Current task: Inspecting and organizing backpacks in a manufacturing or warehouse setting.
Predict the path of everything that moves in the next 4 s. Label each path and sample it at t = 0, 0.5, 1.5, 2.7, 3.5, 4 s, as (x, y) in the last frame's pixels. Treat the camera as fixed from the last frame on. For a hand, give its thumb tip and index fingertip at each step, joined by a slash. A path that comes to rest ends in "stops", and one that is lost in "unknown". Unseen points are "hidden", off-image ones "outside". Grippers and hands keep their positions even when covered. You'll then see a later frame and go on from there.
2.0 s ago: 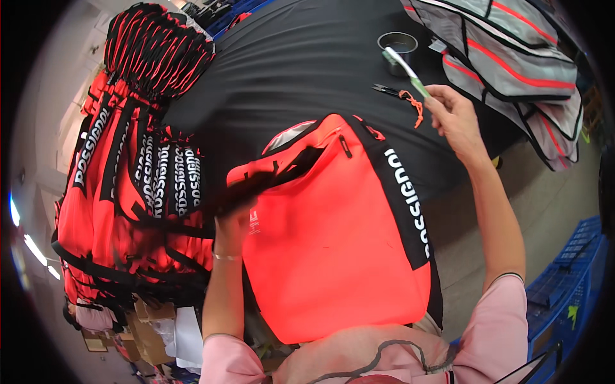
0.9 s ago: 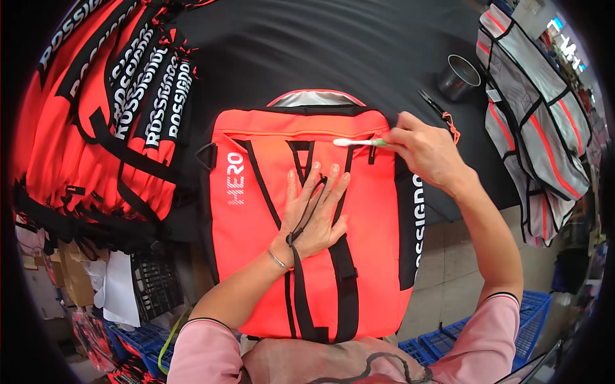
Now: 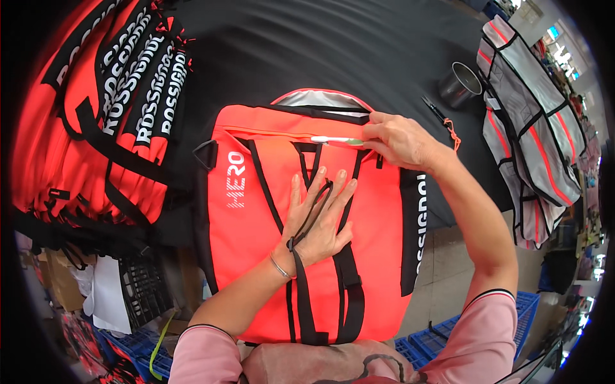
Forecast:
red and black Rossignol Hero backpack: (312, 221) (312, 221) (298, 211) (301, 208) (280, 235) (287, 233)
green and white toothbrush: (336, 140) (382, 145) (299, 135) (304, 132) (257, 82) (202, 144)
left hand: (344, 223)/(352, 180) (341, 225)/(350, 180) (338, 265)/(331, 223) (287, 219)/(272, 180) (293, 235)/(273, 193) (212, 253)/(228, 239)
right hand: (372, 145)/(374, 140) (410, 150)/(415, 149) (326, 132)/(328, 127) (332, 129)/(334, 125) (259, 128)/(268, 119) (209, 172)/(236, 179)

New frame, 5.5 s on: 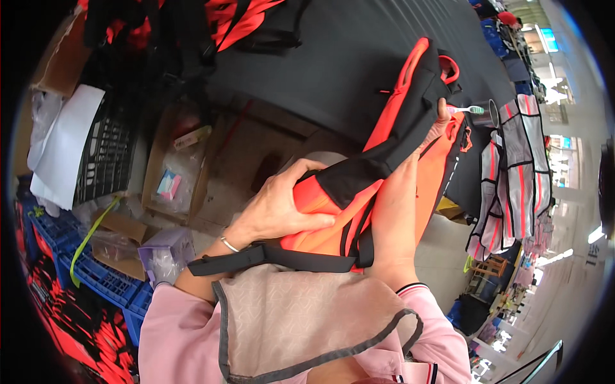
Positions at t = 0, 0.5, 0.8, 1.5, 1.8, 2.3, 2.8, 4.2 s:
red and black Rossignol Hero backpack: (389, 173) (372, 166) (364, 166) (365, 151) (352, 150) (363, 150) (353, 154) (347, 160)
green and white toothbrush: (461, 109) (434, 85) (421, 69) (487, 149) (480, 136) hidden hidden hidden
left hand: (329, 220)/(322, 168) (321, 209)/(310, 166) (301, 197)/(283, 163) (242, 162)/(251, 154) (228, 173)/(238, 164) (273, 163)/(272, 166) (274, 158)/(278, 153) (280, 152)/(277, 147)
right hand: (442, 102)/(435, 87) (414, 76)/(413, 85) (393, 66)/(397, 75) (478, 160)/(481, 155) (474, 142)/(479, 137) (477, 135)/(479, 134) (386, 96)/(373, 75) (283, 132)/(288, 129)

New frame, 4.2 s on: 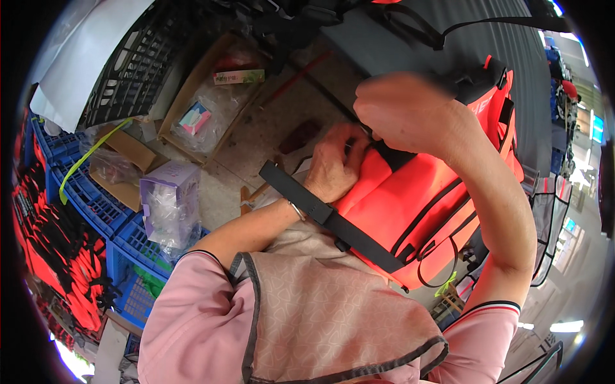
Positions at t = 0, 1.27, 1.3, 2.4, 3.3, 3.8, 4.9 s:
red and black Rossignol Hero backpack: (428, 182) (429, 201) (431, 206) (440, 179) (440, 175) (445, 181) (469, 212)
black thread snips with orange cord: hidden hidden hidden (487, 238) (439, 184) (443, 218) (457, 274)
left hand: (362, 141)/(360, 133) (381, 192)/(368, 148) (382, 191)/(369, 148) (423, 208)/(424, 183) (409, 182)/(441, 178) (400, 186)/(427, 175) (446, 248)/(454, 239)
right hand: (384, 127)/(390, 126) (379, 144)/(377, 145) (380, 146)/(378, 146) (483, 222)/(471, 222) (442, 191)/(433, 194) (438, 224)/(436, 222) (469, 260)/(477, 262)

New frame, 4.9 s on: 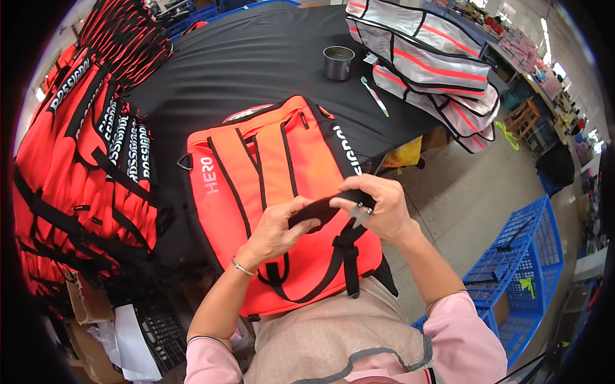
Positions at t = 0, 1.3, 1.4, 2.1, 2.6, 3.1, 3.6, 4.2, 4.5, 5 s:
red and black Rossignol Hero backpack: (279, 202) (275, 200) (275, 199) (281, 217) (283, 213) (277, 213) stops
black thread snips with orange cord: (361, 213) (329, 222) (330, 223) (367, 211) (362, 301) (336, 225) (327, 212) (334, 243) stops
left hand: (319, 227)/(319, 211) (314, 233)/(314, 220) (314, 236)/(315, 222) (281, 263)/(297, 243) (313, 253)/(306, 236) (322, 267)/(314, 248) (316, 264)/(304, 252) (319, 268)/(314, 254) stops
right hand: (334, 203)/(345, 188) (329, 224)/(335, 217) (332, 225)/(336, 217) (354, 215)/(357, 201) (357, 311)/(350, 306) (315, 238)/(319, 236) (307, 221)/(316, 224) (334, 249)/(337, 233) (337, 253)/(339, 240) (336, 253)/(337, 239)

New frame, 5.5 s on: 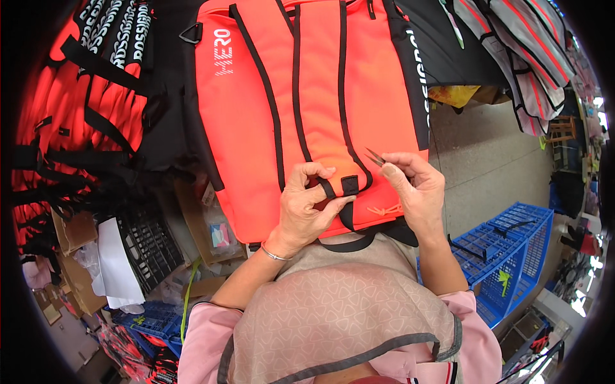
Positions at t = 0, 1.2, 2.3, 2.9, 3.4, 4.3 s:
black thread snips with orange cord: (381, 161) (374, 178) (376, 180) (375, 175) (377, 169) (373, 167)
left hand: (347, 199)/(345, 183) (349, 199)/(349, 185) (345, 197)/(348, 183) (345, 196)/(345, 182) (348, 193)/(336, 183) (348, 193)/(328, 191)
right hand: (382, 172)/(383, 162) (376, 186)/(384, 177) (378, 187)/(387, 179) (379, 184)/(385, 171) (379, 177)/(388, 166) (376, 176)/(383, 164)

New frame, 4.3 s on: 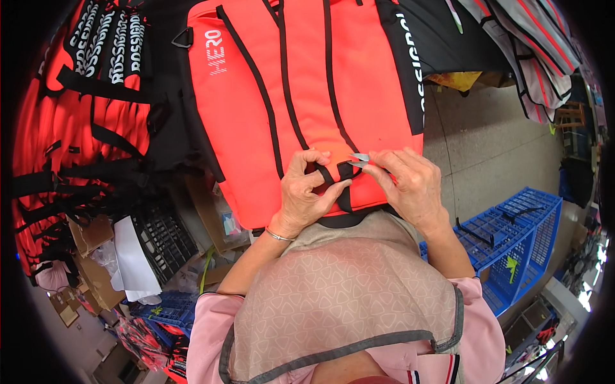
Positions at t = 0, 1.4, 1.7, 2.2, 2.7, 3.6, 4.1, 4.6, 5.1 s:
red and black Rossignol Hero backpack: (304, 106) (304, 107) (303, 104) (303, 103) (304, 104) (311, 93) (307, 89) (305, 93) (302, 105)
black thread snips with orange cord: (367, 160) (370, 161) (366, 156) (382, 158) (366, 159) (401, 178) (392, 80) (413, 176) (331, 131)
left hand: (346, 184)/(326, 183) (342, 184)/(343, 170) (344, 183)/(342, 166) (347, 183)/(339, 171) (350, 185)/(338, 172) (359, 155)/(377, 141) (343, 89)/(349, 120) (351, 165)/(359, 157) (299, 153)/(292, 139)
right hand: (370, 169)/(376, 157) (371, 166)/(380, 156) (375, 151)/(370, 153) (382, 162)/(387, 154) (372, 161)/(377, 155) (385, 194)/(401, 163) (375, 85)/(375, 91) (404, 191)/(409, 179) (314, 137)/(316, 138)

